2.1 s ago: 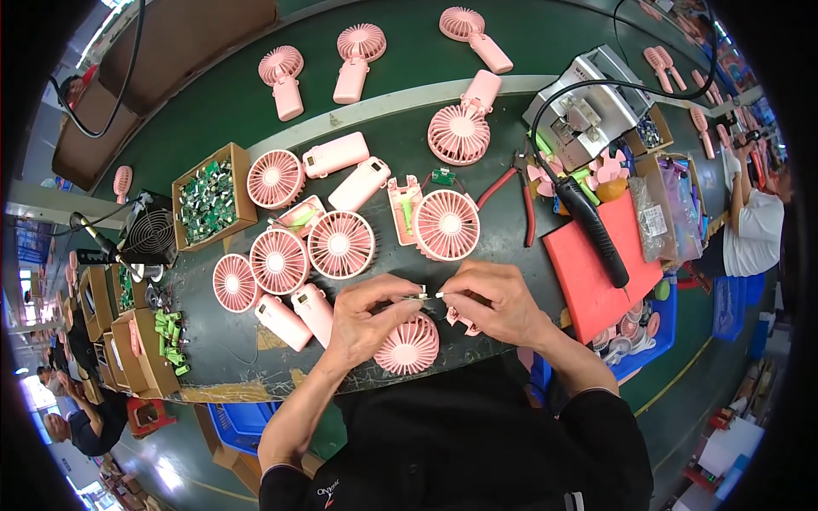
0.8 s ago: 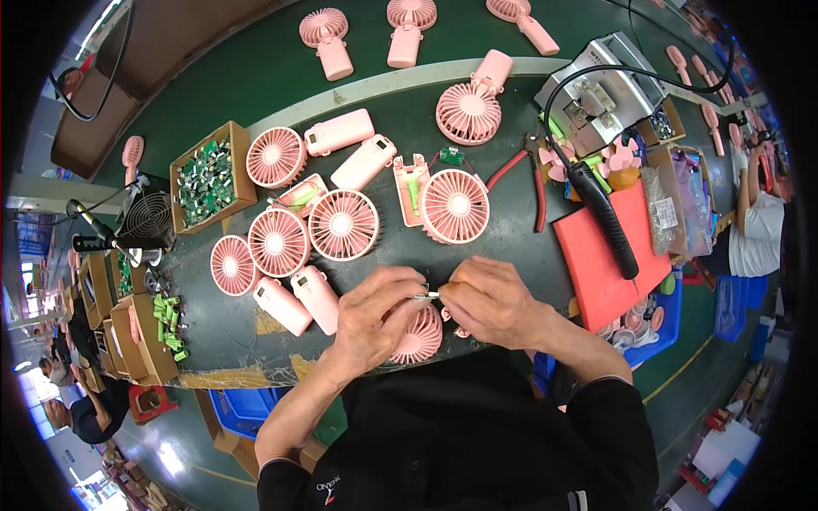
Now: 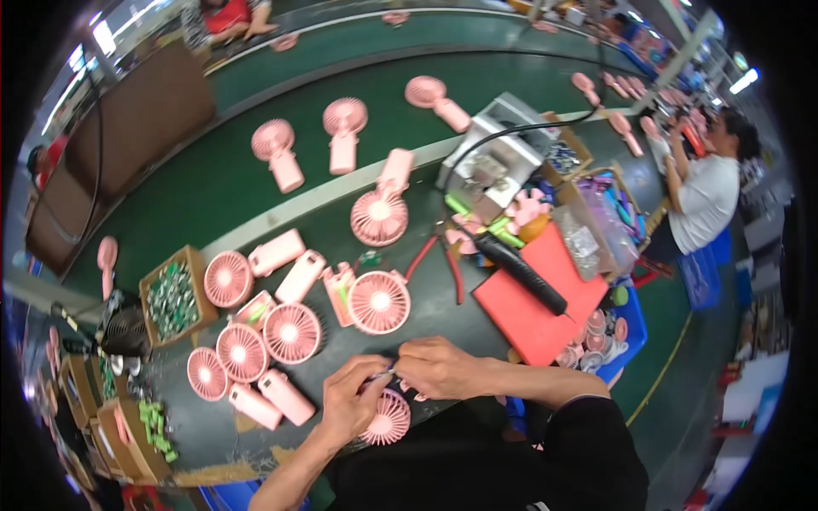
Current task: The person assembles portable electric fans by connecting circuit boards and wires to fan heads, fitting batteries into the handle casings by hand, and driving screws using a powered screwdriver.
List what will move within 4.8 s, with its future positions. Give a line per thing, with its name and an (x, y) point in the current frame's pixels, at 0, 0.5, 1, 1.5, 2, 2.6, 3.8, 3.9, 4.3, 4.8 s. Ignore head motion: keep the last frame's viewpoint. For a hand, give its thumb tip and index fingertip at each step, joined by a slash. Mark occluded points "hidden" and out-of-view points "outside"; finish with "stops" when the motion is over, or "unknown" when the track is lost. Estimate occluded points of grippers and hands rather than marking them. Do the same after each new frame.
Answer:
pink round fan head: (385, 416) (374, 360) (371, 364) (363, 367) (387, 362) (380, 358) stops
pink handle casing with green battery: (412, 388) (473, 375) (399, 419) (381, 427) (395, 420) (386, 435) (398, 431) stops
small green circuit board: hidden (438, 352) (414, 410) (408, 406) (421, 406) (414, 419) (382, 407) (389, 403) (394, 399) (387, 405)
left hand: (388, 378)/(387, 369) (388, 415)/(396, 386) (418, 433)/(420, 413) (378, 431)/(390, 427) (384, 414)/(402, 413) (377, 406)/(396, 411) (379, 403)/(396, 399) (382, 405)/(400, 397) (377, 407)/(400, 400) (388, 415)/(400, 403)
right hand: (407, 381)/(412, 373) (455, 353)/(464, 354) (428, 392)/(426, 387) (377, 392)/(350, 334) (426, 347)/(362, 313) (412, 322)/(361, 328) (394, 413)/(392, 404) (397, 410)/(395, 400) (409, 399)/(406, 393) (402, 412)/(397, 409)

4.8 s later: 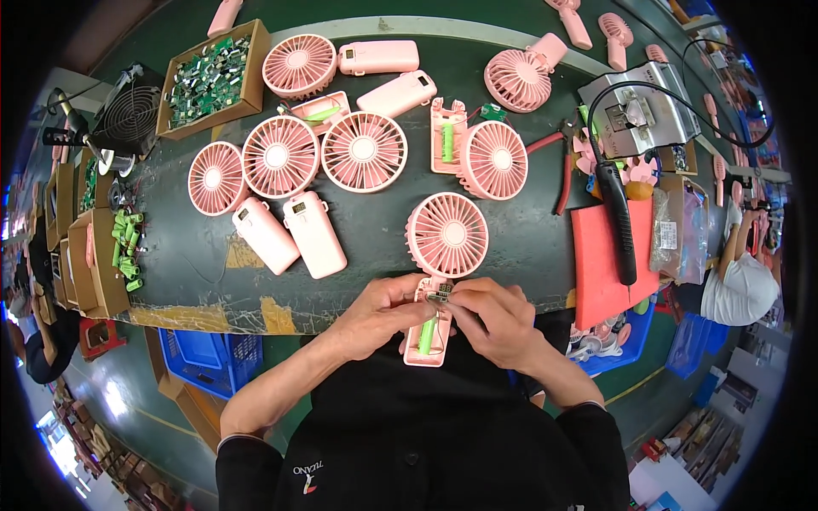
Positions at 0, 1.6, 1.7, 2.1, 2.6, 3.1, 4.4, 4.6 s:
pink round fan head: (447, 235) (440, 229) (439, 227) (440, 227) (434, 226) (428, 224) (420, 221) (417, 220)
pink handle casing with green battery: (428, 328) (430, 323) (433, 322) (436, 322) (435, 321) (439, 319) stops
left hand: (435, 305)/(449, 295) (428, 285)/(446, 286) (430, 284)/(449, 287) (431, 283)/(448, 288) (434, 280)/(449, 293) (437, 283)/(450, 289) (433, 276)/(452, 278) (432, 276)/(451, 281)
right hand: (451, 307)/(453, 303) (453, 298)/(450, 289) (456, 297)/(455, 288) (457, 292)/(458, 286) (450, 301)/(457, 289) (454, 294)/(455, 278) (457, 289)/(462, 278) (462, 283)/(462, 274)

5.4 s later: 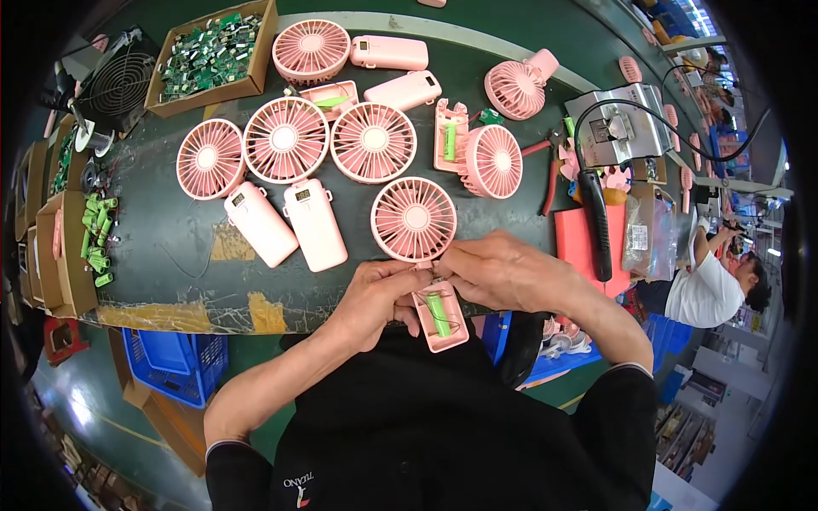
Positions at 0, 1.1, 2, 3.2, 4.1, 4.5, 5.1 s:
pink round fan head: (413, 218) (411, 213) (391, 220) (372, 230) (359, 235) (357, 217) (420, 229)
pink handle casing with green battery: (438, 313) (434, 308) (427, 300) (416, 299) (397, 316) (412, 310) (446, 313)
pink handle cover: (401, 91) (401, 91) (401, 91) (401, 91) (400, 95) (381, 88) (508, 257)
left hand: (425, 273)/(439, 279) (427, 269)/(436, 276) (419, 275)/(425, 274) (402, 284)/(405, 272) (385, 296)/(390, 289) (392, 283)/(403, 270) (442, 283)/(448, 285)
right hand: (457, 284)/(447, 269) (449, 275)/(448, 267) (439, 270)/(445, 270) (428, 276)/(428, 272) (432, 119)/(425, 100) (404, 89)/(374, 65) (515, 262)/(526, 223)

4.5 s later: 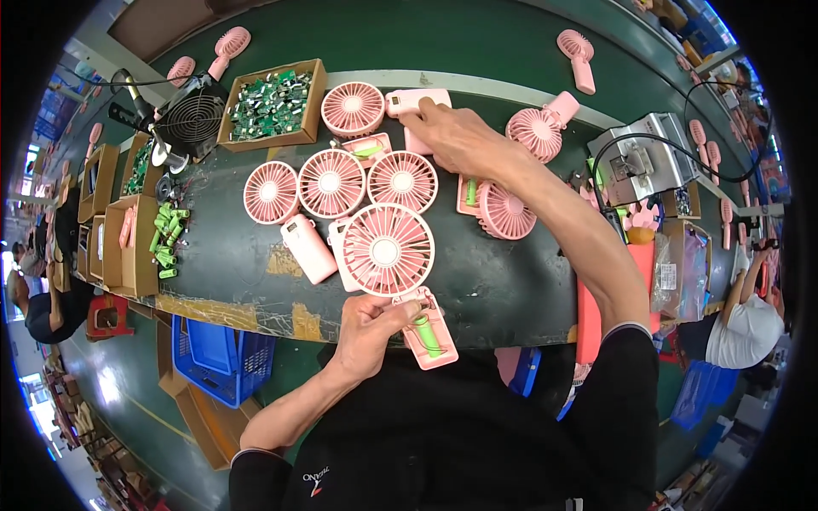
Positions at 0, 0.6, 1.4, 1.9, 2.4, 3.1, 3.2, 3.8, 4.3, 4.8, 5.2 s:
pink round fan head: (387, 249) (445, 265) (439, 253) (443, 248) (443, 244) (430, 241) (429, 240) (428, 244) (400, 238) (400, 228) (394, 232)
pink handle casing with green battery: (427, 332) (462, 341) (466, 326) (476, 326) (473, 316) hidden hidden hidden hidden hidden hidden
pink handle cover: (419, 138) (527, 294) (527, 302) (490, 312) (482, 305) (461, 291) (460, 290) (463, 296) (455, 305) (451, 297) (446, 298)
left hand: (411, 306)/(424, 298) (460, 312)/(468, 316) (462, 308)/(468, 298) (451, 278)/(475, 282) (451, 270)/(479, 278) (448, 270)/(453, 266) (448, 270)/(452, 266) (447, 276)/(453, 271) (440, 285)/(446, 266) (436, 279)/(441, 264) (422, 283)/(427, 264)
right hand: (435, 139)/(409, 119) (530, 299)/(543, 262) (529, 321)/(540, 286) (487, 334)/(508, 304) (480, 324)/(499, 299) (459, 321)/(483, 301) (459, 320)/(483, 301) (463, 322)/(485, 307) (451, 345)/(452, 319) (436, 332)/(440, 327) (420, 337)/(419, 331)

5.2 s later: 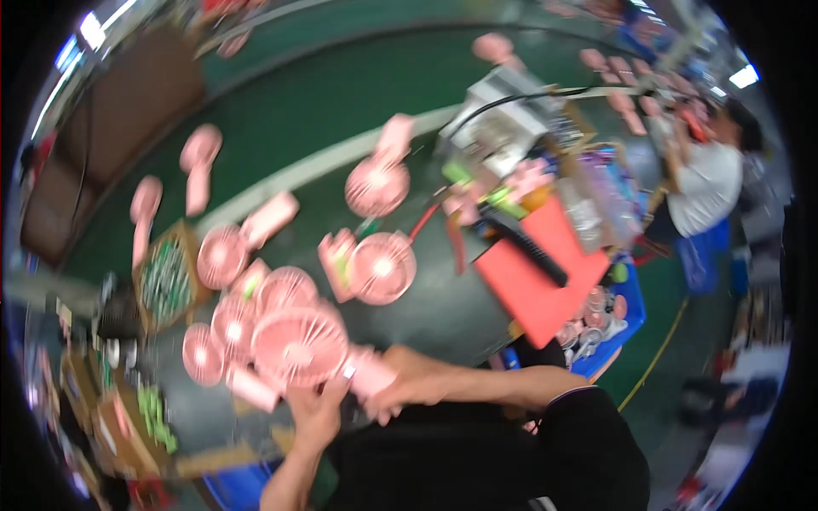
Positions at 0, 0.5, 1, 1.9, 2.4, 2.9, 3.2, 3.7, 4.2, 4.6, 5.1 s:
pink round fan head: (299, 346) (298, 358) (286, 347) (285, 278) (330, 240) (324, 256) (323, 258) (319, 262) (276, 289) (280, 308) (277, 291)
pink handle casing with green battery: hidden hidden hidden hidden hidden hidden hidden hidden hidden (349, 336) (317, 361)
pink handle cover: (369, 374) (365, 388) (352, 384) (323, 333) (353, 310) (349, 325) (348, 326) (349, 330) (324, 350) hidden hidden
black powered screwdriver: (524, 245) (524, 245) (524, 245) (524, 245) (524, 245) (524, 245) (524, 245) (524, 245) (524, 245) (524, 245) (508, 226)
left hand: (340, 376)/(338, 357) (341, 385)/(339, 366) (335, 382)/(330, 353) (329, 336)/(324, 330) (359, 310)/(356, 298) (349, 322)/(351, 313) (350, 323)/(352, 314) (351, 325)/(351, 321) (322, 353)/(328, 324) (368, 349)/(350, 311) (337, 357)/(322, 317)
right hand: (369, 414)/(369, 407) (368, 420)/(370, 416) (354, 418)/(337, 405) (329, 361)/(308, 351) (355, 349)/(335, 334) (353, 359)/(332, 347) (347, 359)/(334, 348) (348, 360)/(330, 349) (322, 385)/(316, 379) (349, 356)/(353, 293) (509, 247)/(519, 215)

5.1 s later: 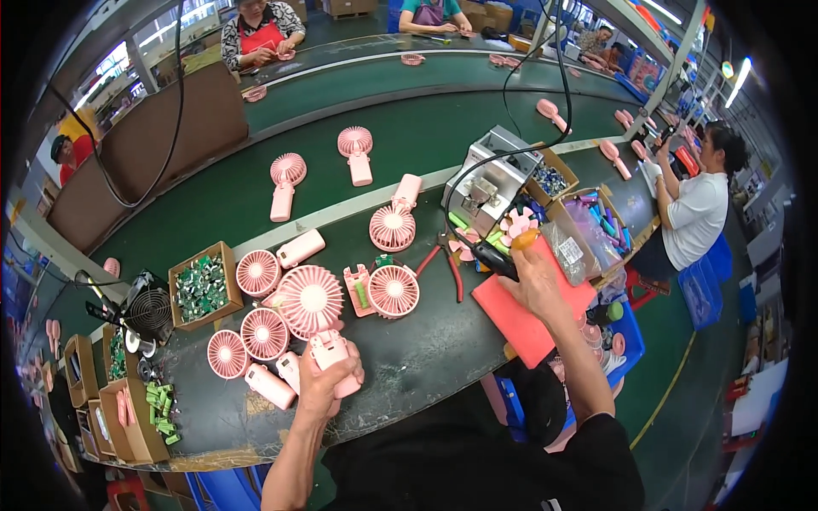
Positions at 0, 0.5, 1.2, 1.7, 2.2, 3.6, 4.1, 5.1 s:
pink round fan head: (308, 300) (336, 266) (387, 207) (390, 209) (392, 211) (394, 211) (396, 211) hidden
pink handle casing with green battery: (335, 363) (357, 336) (400, 270) (403, 264) (405, 266) (407, 267) (407, 268) (401, 275)
black powered screwdriver: (501, 262) (533, 225) (532, 135) (510, 133) (523, 136) (498, 141) (488, 151) (448, 159)
left hand: (354, 359)/(343, 327) (373, 337)/(366, 311) (417, 268)/(410, 241) (419, 260)/(410, 238) (420, 260)/(412, 240) (420, 262)/(412, 242) (422, 262)/(417, 242) (410, 266)/(410, 249)
right hand: (503, 280)/(511, 253) (528, 199)/(514, 198) (527, 125)/(529, 105) (486, 122)/(498, 120) (509, 122)/(513, 112) (486, 122)/(484, 119) (495, 148)/(472, 123) (413, 181)/(431, 163)

